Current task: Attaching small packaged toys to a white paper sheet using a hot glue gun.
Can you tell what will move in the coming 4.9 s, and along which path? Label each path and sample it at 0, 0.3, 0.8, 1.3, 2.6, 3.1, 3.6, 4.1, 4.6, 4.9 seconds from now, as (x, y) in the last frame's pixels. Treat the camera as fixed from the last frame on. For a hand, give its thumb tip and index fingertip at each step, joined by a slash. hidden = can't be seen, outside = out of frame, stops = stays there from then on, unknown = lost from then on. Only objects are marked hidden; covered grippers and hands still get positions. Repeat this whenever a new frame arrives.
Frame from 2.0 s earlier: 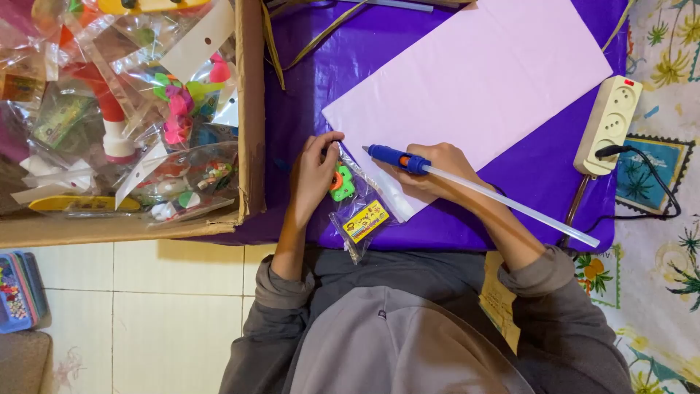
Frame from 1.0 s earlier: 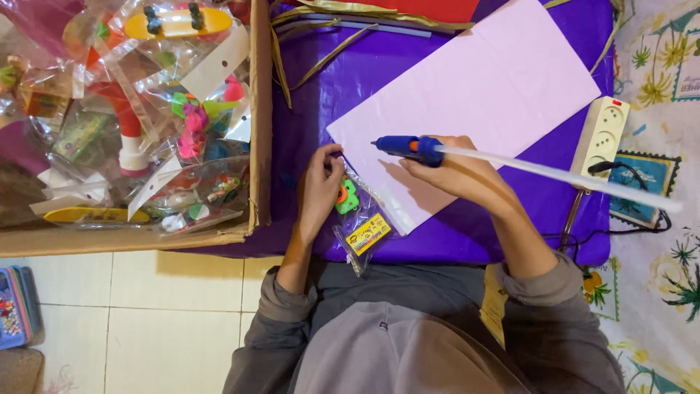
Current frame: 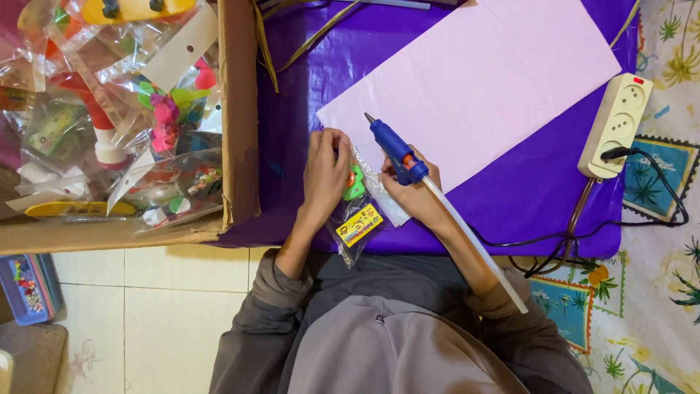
blue hot glue gun: (398, 152) (395, 154) (390, 154) (430, 152) (441, 170) (441, 172) (440, 170) (439, 169) (448, 166) (457, 164)
left hand: (345, 141)/(343, 142) (347, 141)/(352, 141) (353, 151)/(350, 151) (350, 150)/(345, 152) (358, 161)/(355, 164) (377, 178)/(356, 156) (377, 195)/(359, 159) (376, 198)/(359, 162) (372, 184)/(358, 165) (374, 174)/(356, 157)
right hand: (382, 174)/(387, 162) (380, 177)/(384, 169) (380, 175)/(383, 168) (409, 167)/(412, 164) (417, 186)/(418, 180) (413, 186)/(413, 181) (414, 184)/(414, 178) (416, 184)/(417, 178) (420, 183)/(422, 177) (430, 185)/(430, 178)

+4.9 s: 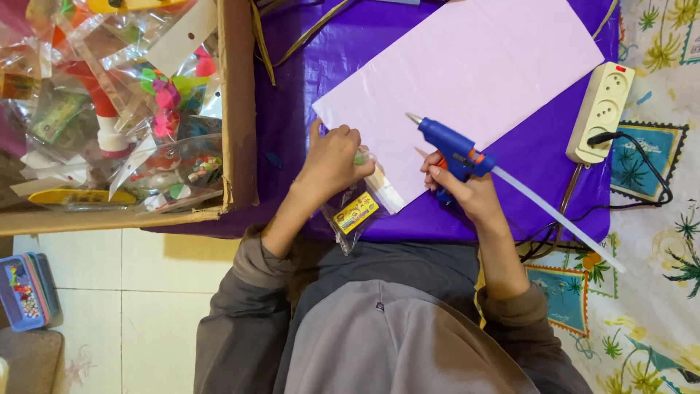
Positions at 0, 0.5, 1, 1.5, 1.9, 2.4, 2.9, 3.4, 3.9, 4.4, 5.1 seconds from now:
blue hot glue gun: (453, 147) (419, 168) (396, 158) (391, 159) (391, 160) (392, 161) (393, 160) (390, 151) (399, 125) (408, 123) (449, 153)
green and orange toy in clear packet: (360, 160) (355, 147) (350, 149) (350, 149) (350, 148) (351, 148) (350, 149) (353, 149) (353, 150) (352, 150) (358, 163)
left hand: (373, 163)/(355, 146) (366, 141)/(357, 143) (362, 134)/(359, 137) (362, 135)/(359, 138) (362, 134)/(359, 137) (362, 134)/(359, 138) (363, 132)/(359, 136) (362, 134)/(359, 137) (363, 135)/(358, 138) (363, 135)/(357, 138) (371, 171)/(360, 148)
right hand: (427, 169)/(427, 162) (403, 178)/(409, 177) (394, 173)/(402, 175) (390, 175)/(401, 176) (388, 176)/(400, 178) (388, 173)/(401, 180) (390, 173)/(404, 183) (385, 167)/(403, 176) (390, 150)/(413, 156) (402, 143)/(415, 152) (435, 169)/(436, 181)

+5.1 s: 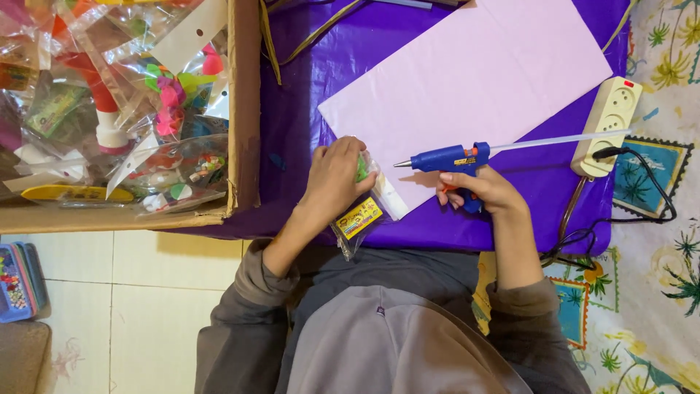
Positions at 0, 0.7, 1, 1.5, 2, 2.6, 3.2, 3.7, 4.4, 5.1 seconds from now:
blue hot glue gun: (454, 162) (475, 154) (474, 156) (473, 154) (470, 156) (432, 190) (413, 180) (407, 180) (412, 182) (414, 182)
green and orange toy in clear packet: (361, 167) (370, 172) (370, 172) (342, 152) (339, 148) (370, 172) stops
left hand: (374, 176)/(364, 152) (373, 182)/(363, 154) (375, 186)/(363, 159) (378, 180)/(367, 159) (378, 185)/(366, 157) (373, 158)/(366, 160) (375, 151)/(368, 154) stops
right hand: (439, 177)/(440, 189) (462, 169)/(449, 178) (461, 169)/(448, 178) (461, 165)/(447, 174) (455, 169)/(444, 177) (404, 199)/(410, 206) (405, 197)/(415, 197) (399, 194)/(418, 201) (405, 193)/(424, 203) (408, 194)/(423, 203)

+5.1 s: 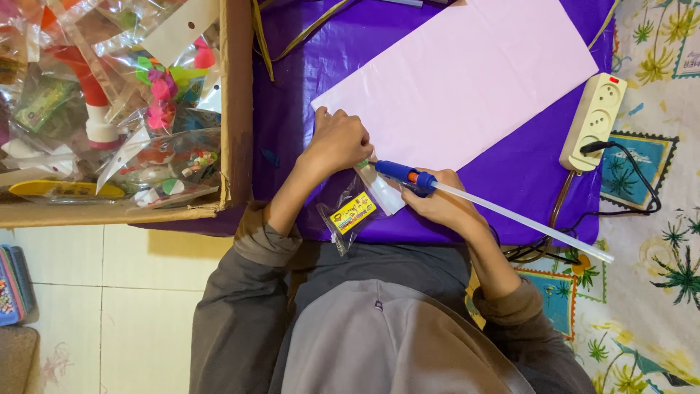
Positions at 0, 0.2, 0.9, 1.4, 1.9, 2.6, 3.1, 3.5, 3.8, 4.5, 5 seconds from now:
blue hot glue gun: (407, 177) (408, 177) (404, 174) (468, 180) (462, 179) (449, 184) (413, 182) stops
green and orange toy in clear packet: (362, 164) (362, 163) (363, 170) (332, 141) (334, 145) (341, 147) (336, 142) stops
left hand: (368, 146)/(362, 151) (368, 147)/(362, 150) (368, 151)/(360, 152) (369, 164)/(363, 161) (365, 163)/(363, 155) (368, 162)/(370, 162) stops
right hand: (400, 189)/(416, 197) (402, 191)/(418, 200) (393, 185)/(407, 196) (453, 196)/(463, 213) (441, 190)/(447, 207) (423, 189)/(424, 193) (410, 193)/(416, 196) (405, 196)/(419, 199) stops

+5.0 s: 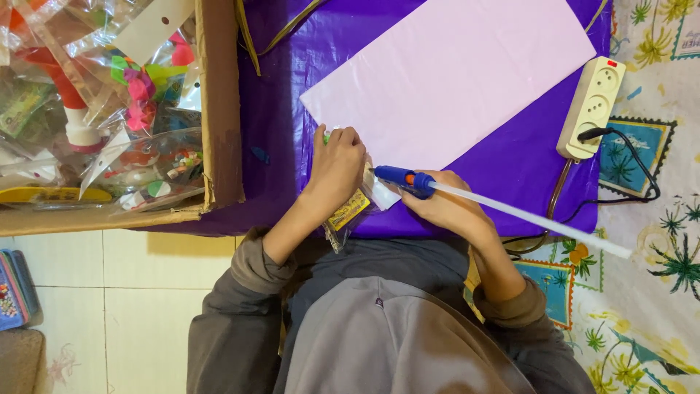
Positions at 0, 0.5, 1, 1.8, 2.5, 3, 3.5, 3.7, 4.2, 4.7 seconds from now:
blue hot glue gun: (406, 180) (416, 179) (433, 182) (424, 188) (417, 186) (410, 184) (408, 186) (405, 181) (436, 172) (450, 184)
left hand: (361, 155)/(359, 154) (361, 162)/(359, 157) (363, 164)/(364, 162) (367, 167)/(368, 164) (367, 167)/(366, 165) (366, 167)/(363, 168) (360, 177)/(363, 174) (360, 177)/(364, 173) (366, 176)/(369, 169) (368, 174)/(370, 164)
right hand: (401, 194)/(409, 200) (409, 199)/(418, 192) (422, 196)/(427, 189) (414, 206)/(417, 198) (410, 200)/(413, 195) (403, 200)/(406, 197) (405, 199)/(413, 206) (400, 196)/(416, 205) (414, 185)/(420, 174) (440, 192)/(446, 196)

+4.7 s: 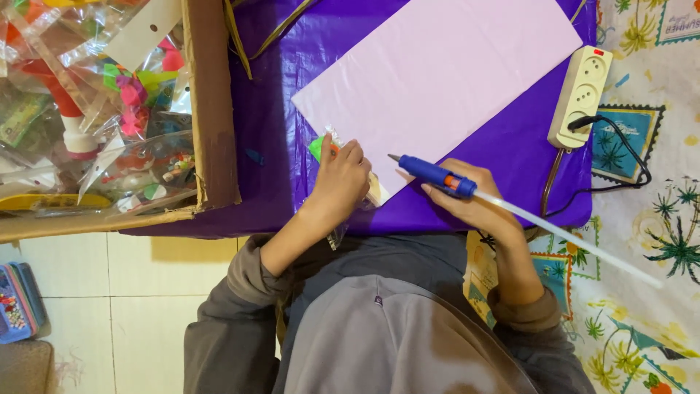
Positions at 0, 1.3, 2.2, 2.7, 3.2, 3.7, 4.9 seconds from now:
blue hot glue gun: (439, 177) (474, 136) stops
green and orange toy in clear packet: (322, 148) (315, 144) hidden hidden (341, 166) (344, 169) (314, 177)
left hand: (361, 173)/(362, 163) (354, 159)/(346, 146) (346, 145)/(340, 140) (343, 145)/(338, 138) (340, 138)/(333, 135) (344, 137)/(334, 131) (102, 268)/(123, 220)
right hand: (429, 186)/(435, 190) (497, 160)/(489, 127) (372, 176)/(355, 161) (390, 191)/(368, 172) (385, 185)/(361, 164) (387, 193)/(364, 173) (141, 160)/(111, 158)

